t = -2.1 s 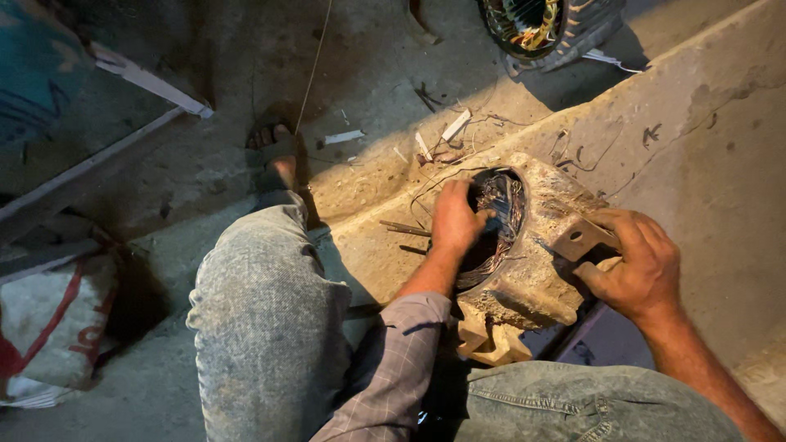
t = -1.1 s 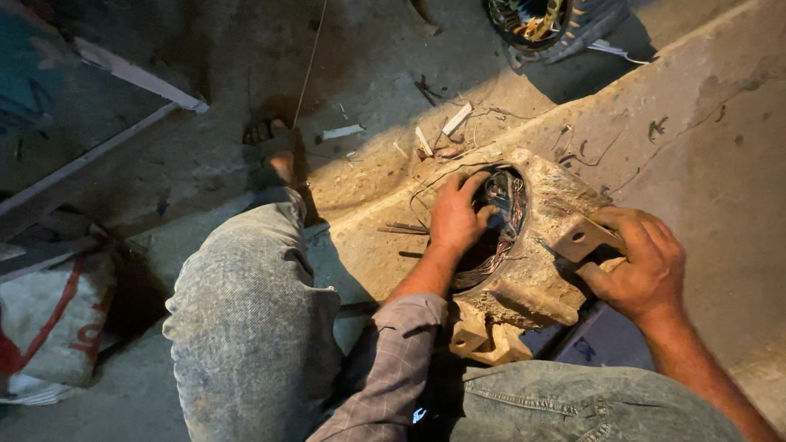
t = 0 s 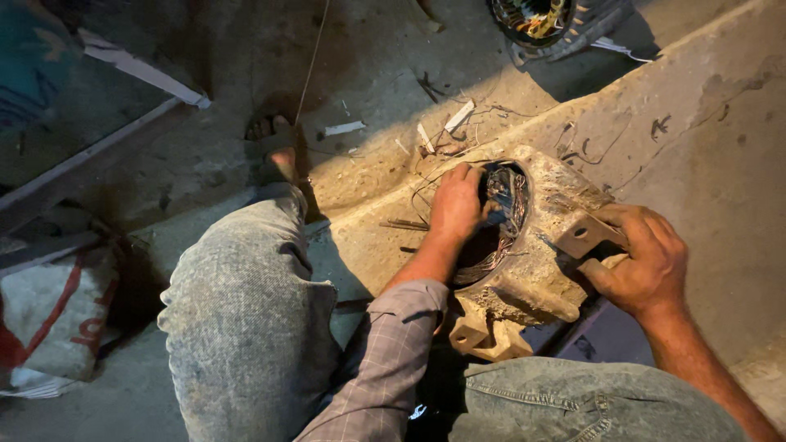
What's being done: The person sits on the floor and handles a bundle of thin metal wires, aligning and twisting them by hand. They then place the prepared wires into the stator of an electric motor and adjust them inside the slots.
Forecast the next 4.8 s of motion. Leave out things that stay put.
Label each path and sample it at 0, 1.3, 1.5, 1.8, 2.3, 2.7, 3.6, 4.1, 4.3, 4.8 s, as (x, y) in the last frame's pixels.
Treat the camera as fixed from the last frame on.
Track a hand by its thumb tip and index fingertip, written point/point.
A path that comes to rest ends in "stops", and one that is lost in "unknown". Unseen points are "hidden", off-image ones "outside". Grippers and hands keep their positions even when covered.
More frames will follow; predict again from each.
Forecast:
left hand: (491, 206)/(482, 171) (454, 196)/(478, 173) (456, 196)/(475, 175) (460, 184)/(460, 182) (467, 198)/(466, 183) (463, 189)/(465, 187) (479, 196)/(467, 184) (481, 196)/(466, 185) (479, 193)/(465, 182) (471, 198)/(463, 180)
right hand: (577, 248)/(599, 217) (580, 248)/(604, 220) (580, 248)/(607, 221) (581, 249)/(608, 221) (584, 246)/(610, 220) (581, 249)/(610, 223) (588, 243)/(611, 218) stops

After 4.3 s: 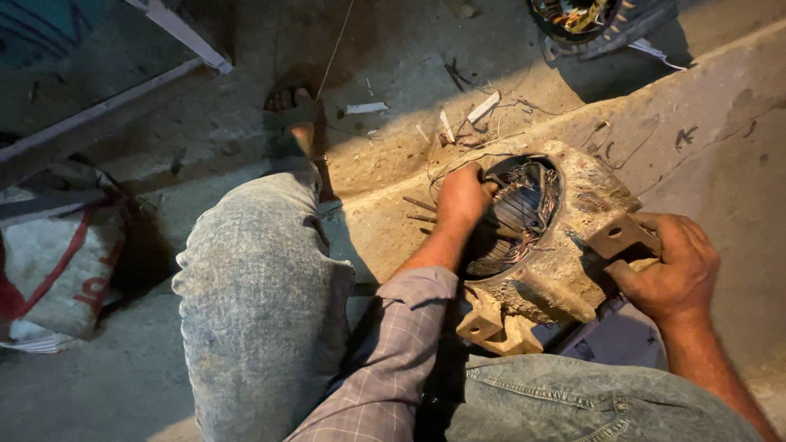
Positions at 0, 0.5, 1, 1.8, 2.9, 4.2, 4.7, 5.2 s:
left hand: (493, 190)/(480, 178) (484, 194)/(478, 176) (479, 181)/(475, 182) (479, 195)/(477, 192) (475, 182)/(479, 169) (506, 206)/(486, 170) (512, 204)/(484, 179) (524, 202)/(488, 189)
right hand: (607, 251)/(635, 227) (607, 251)/(635, 229) (608, 250)/(636, 226) (606, 251)/(637, 228) (606, 249)/(636, 227) (598, 255)/(622, 230) (599, 256)/(625, 230) (636, 230)/(631, 200)

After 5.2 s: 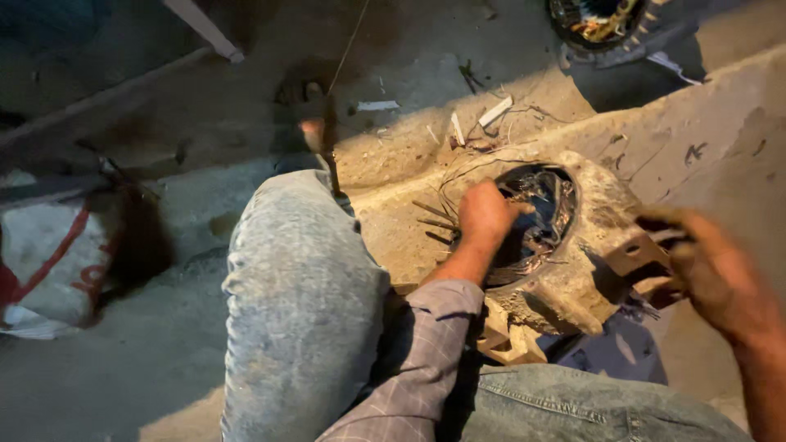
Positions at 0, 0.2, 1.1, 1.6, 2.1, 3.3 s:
dirty motor stator housing with copper windings: (559, 249) (569, 252) (575, 256) stops
left hand: (530, 210)/(494, 194) (524, 209)/(503, 200) (513, 199)/(515, 196) (516, 187)/(509, 197) (499, 188)/(490, 192) (509, 188)/(512, 188)
right hand: (643, 246)/(639, 215) (572, 220)/(579, 166) (535, 181)/(541, 178) (527, 181)/(535, 181) stops

